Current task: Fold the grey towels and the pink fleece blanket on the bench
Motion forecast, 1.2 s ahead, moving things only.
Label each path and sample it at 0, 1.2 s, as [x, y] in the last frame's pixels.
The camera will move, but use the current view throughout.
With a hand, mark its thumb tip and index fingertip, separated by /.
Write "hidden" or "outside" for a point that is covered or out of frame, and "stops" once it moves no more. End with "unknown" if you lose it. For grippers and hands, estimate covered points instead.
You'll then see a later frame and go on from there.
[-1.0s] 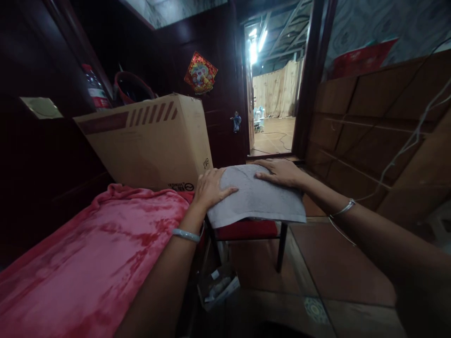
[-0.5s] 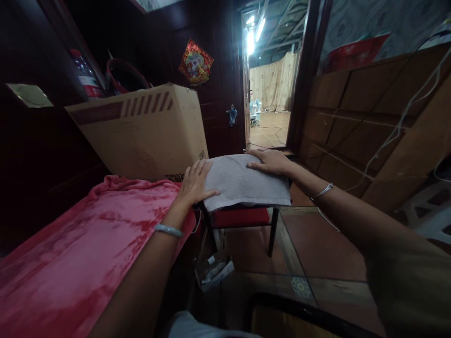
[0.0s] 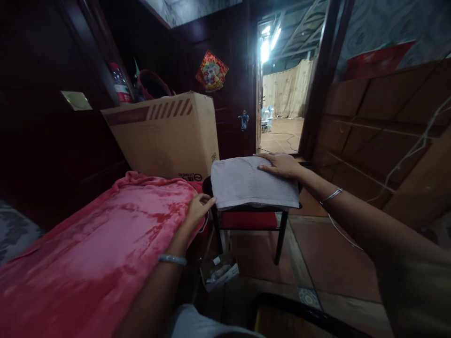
left hand: [217, 198]/[212, 198] [105, 304]/[106, 286]
right hand: [257, 166]/[255, 155] [229, 204]/[219, 188]

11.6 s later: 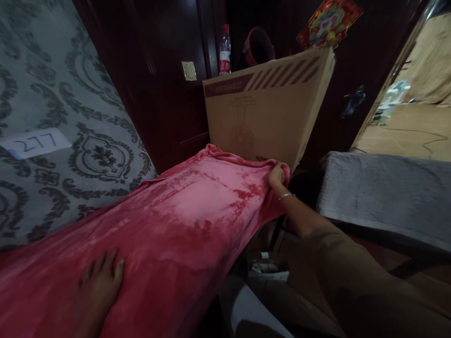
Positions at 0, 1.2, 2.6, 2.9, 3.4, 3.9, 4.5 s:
pink fleece blanket: [159, 235] [186, 247] [165, 269] [154, 275] [152, 275] [160, 272] [163, 269]
left hand: [119, 262]/[114, 251] [45, 337]/[42, 323] [12, 333]/[23, 330] outside outside [22, 329]/[27, 335] outside
right hand: [273, 169]/[277, 164] [190, 232]/[184, 223] [145, 243]/[142, 244] [130, 258]/[125, 247] [124, 257]/[123, 259] [128, 264]/[135, 261] [137, 244]/[135, 246]

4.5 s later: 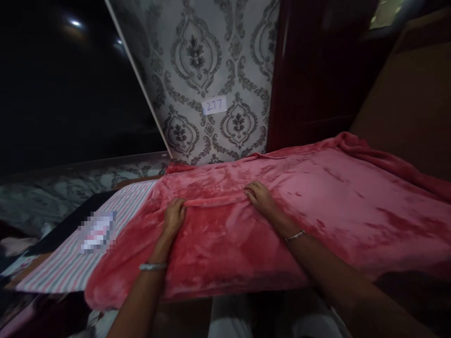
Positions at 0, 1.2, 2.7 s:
pink fleece blanket: [257, 221] [256, 219] [277, 221]
left hand: [184, 206]/[188, 206] [179, 201]/[180, 202] [154, 225]/[156, 219]
right hand: [247, 190]/[243, 191] [273, 185]/[267, 187] [311, 226]/[307, 224]

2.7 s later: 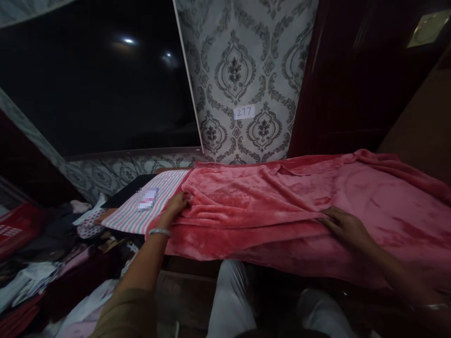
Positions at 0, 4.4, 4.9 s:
pink fleece blanket: [289, 211] [267, 200] [275, 200]
right hand: [319, 216]/[317, 217] [324, 139]/[328, 140] [313, 151]/[311, 153]

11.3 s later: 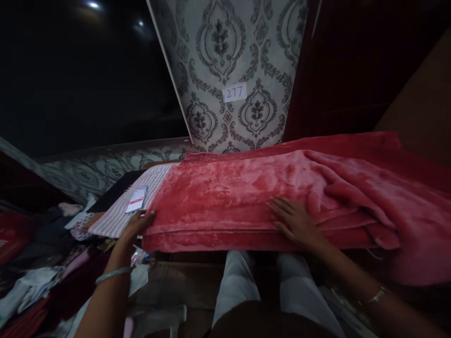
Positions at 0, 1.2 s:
pink fleece blanket: [282, 192] [252, 193]
right hand: [274, 224]/[265, 210] [245, 168]/[240, 164]

